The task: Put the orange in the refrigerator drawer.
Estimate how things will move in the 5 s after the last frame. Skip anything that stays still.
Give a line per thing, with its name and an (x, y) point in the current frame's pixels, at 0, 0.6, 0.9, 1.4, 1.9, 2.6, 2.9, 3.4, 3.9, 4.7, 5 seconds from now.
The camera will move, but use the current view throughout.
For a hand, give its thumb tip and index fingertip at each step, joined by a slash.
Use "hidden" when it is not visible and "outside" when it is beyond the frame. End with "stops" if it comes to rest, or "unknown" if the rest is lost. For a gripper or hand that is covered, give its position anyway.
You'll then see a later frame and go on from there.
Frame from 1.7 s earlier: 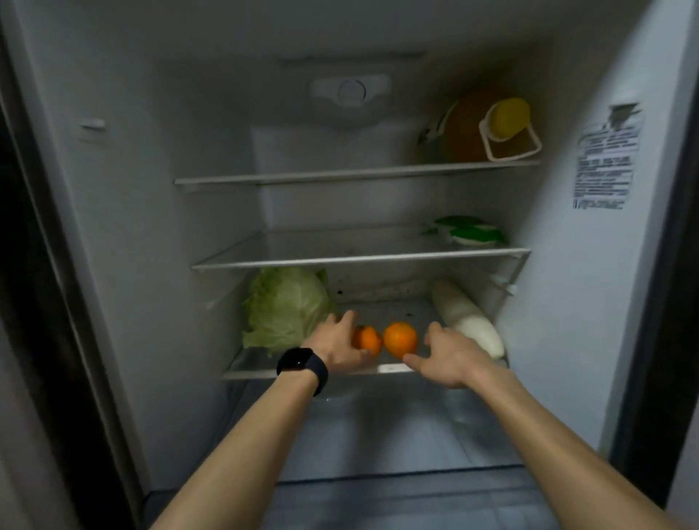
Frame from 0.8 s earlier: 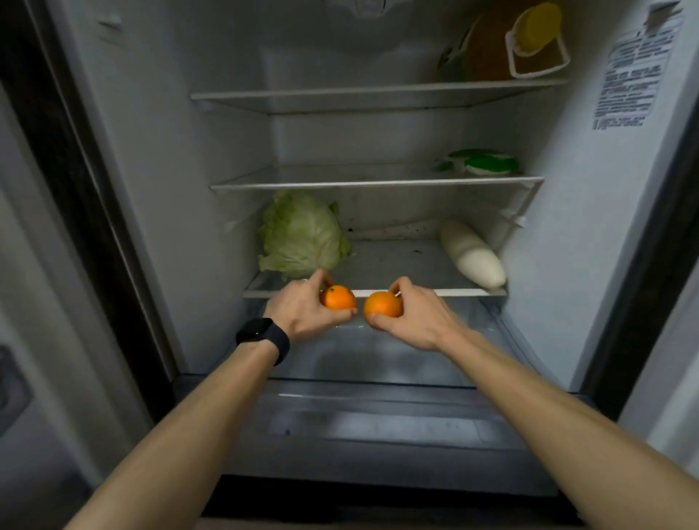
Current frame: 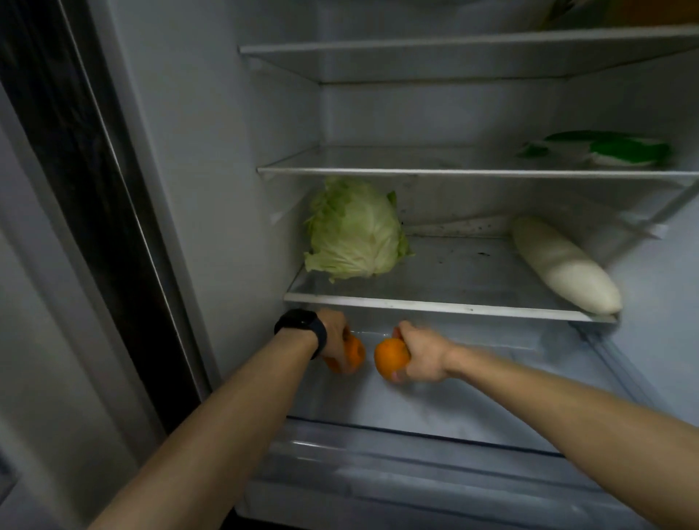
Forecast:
left hand: (355, 374)/(343, 341) (362, 379)/(349, 338) (363, 379)/(347, 330) (367, 342)/(348, 315) outside unknown
right hand: (390, 378)/(399, 338) (379, 378)/(391, 340) (379, 380)/(395, 329) (422, 322)/(412, 308) outside unknown

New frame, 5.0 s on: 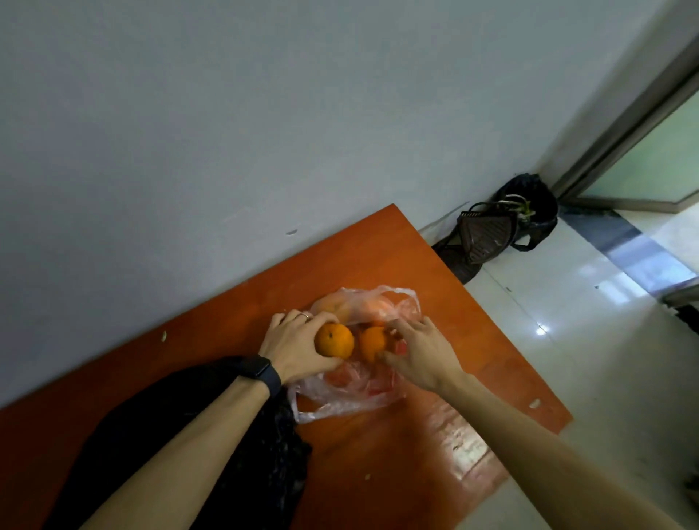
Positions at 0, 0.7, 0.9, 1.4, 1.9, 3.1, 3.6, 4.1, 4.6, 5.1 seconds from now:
orange: (334, 341) (406, 353) (499, 369) outside hidden hidden hidden hidden hidden hidden
orange: (376, 343) (447, 369) (535, 398) outside hidden hidden hidden hidden hidden hidden
left hand: (342, 359)/(336, 321) (414, 383)/(418, 330) (498, 398)/(513, 346) outside unknown
right hand: (381, 352)/(388, 327) (458, 382)/(453, 351) (512, 411)/(532, 373) outside unknown

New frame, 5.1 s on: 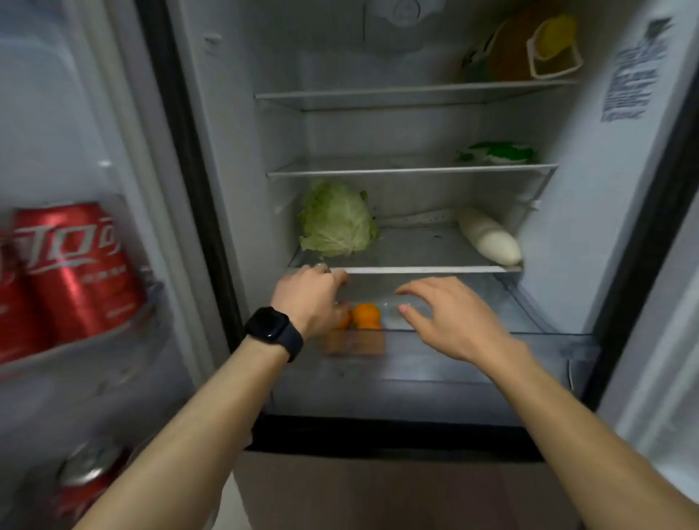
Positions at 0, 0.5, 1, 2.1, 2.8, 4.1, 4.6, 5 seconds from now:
left hand: (351, 301)/(348, 279) outside unknown
right hand: (402, 306)/(399, 293) outside unknown

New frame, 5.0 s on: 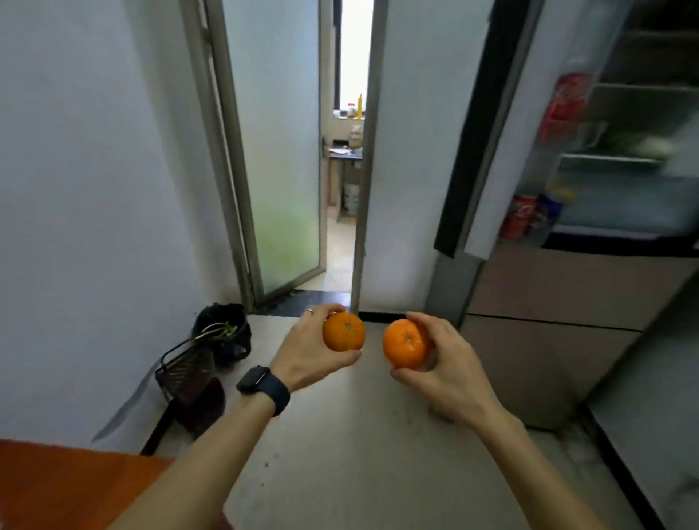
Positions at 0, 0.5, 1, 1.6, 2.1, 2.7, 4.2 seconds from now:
orange: (343, 332) (596, 243) (655, 167) (611, 149) (586, 186) (581, 199) (574, 176)
orange: (406, 343) (684, 261) outside (667, 145) (612, 189) (594, 202) (588, 178)
clear plastic refrigerator drawer: (612, 202) (612, 202) (612, 202) (612, 202) (612, 202) (612, 202) (638, 192)
left hand: (362, 354)/(344, 308) (633, 261)/(610, 219) (688, 175)/(673, 145) (643, 149)/(619, 135) (608, 180)/(590, 170) (600, 195)/(584, 186) (625, 180)/(620, 169)
right hand: (390, 374)/(408, 313) (672, 276)/outside outside (669, 148)/(683, 128) (624, 187)/(624, 183) (608, 202)/(603, 183) (677, 185)/(676, 174)

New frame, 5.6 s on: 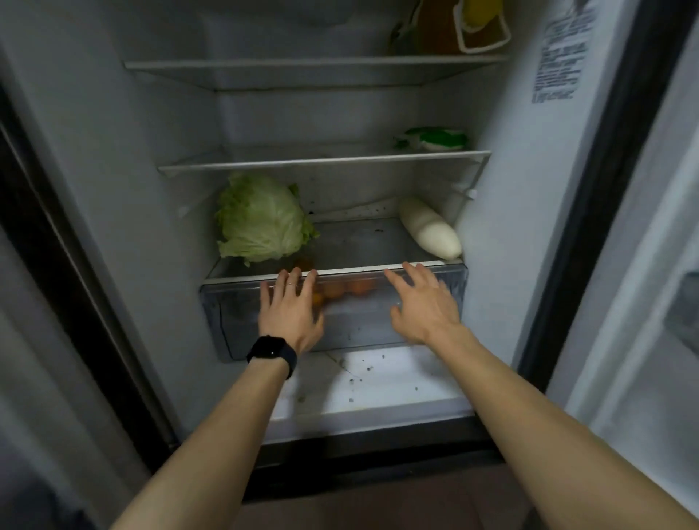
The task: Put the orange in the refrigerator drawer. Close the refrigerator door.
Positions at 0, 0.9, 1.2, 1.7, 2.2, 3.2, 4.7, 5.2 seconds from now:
clear plastic refrigerator drawer: (344, 311) outside stops
right refrigerator door: (644, 317) (644, 317) (644, 317) outside outside (551, 205) hidden hidden
left refrigerator door: (44, 393) (44, 393) (44, 393) (44, 393) (44, 393) (44, 393) (44, 393) outside
left hand: (323, 305)/(311, 270) outside outside outside outside (414, 347)/(360, 271) unknown
right hand: (395, 305)/(390, 266) outside outside outside outside (412, 452)/(433, 372) unknown

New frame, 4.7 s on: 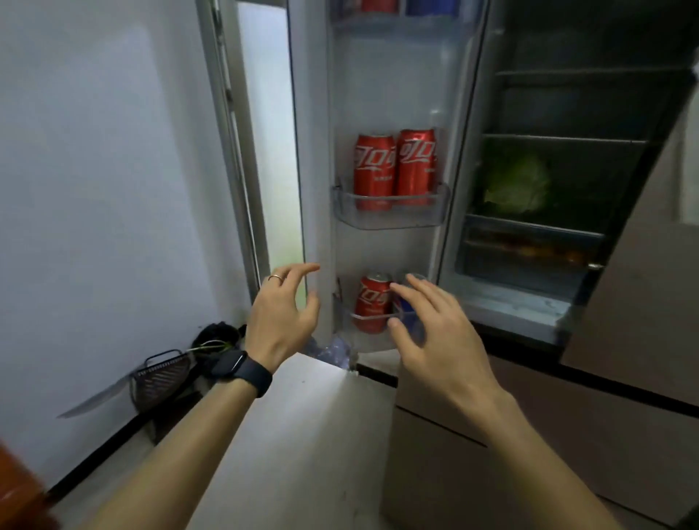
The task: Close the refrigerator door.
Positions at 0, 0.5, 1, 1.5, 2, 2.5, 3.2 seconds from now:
left refrigerator door: (382, 175) (395, 162) (393, 184) (466, 235) (485, 194) (492, 144) (488, 160)
left hand: (313, 291)/(316, 266) (290, 251)/(294, 249) (304, 271)/(310, 270) (378, 348)/(373, 316) (539, 277)/(527, 216) (600, 256)/(605, 194) (627, 243)/(623, 188)
right hand: (390, 319)/(393, 279) (303, 295)/(314, 250) (328, 309)/(337, 268) (449, 353)/(476, 314) (488, 342)/(572, 304) (546, 321)/(605, 280) (557, 314)/(627, 273)

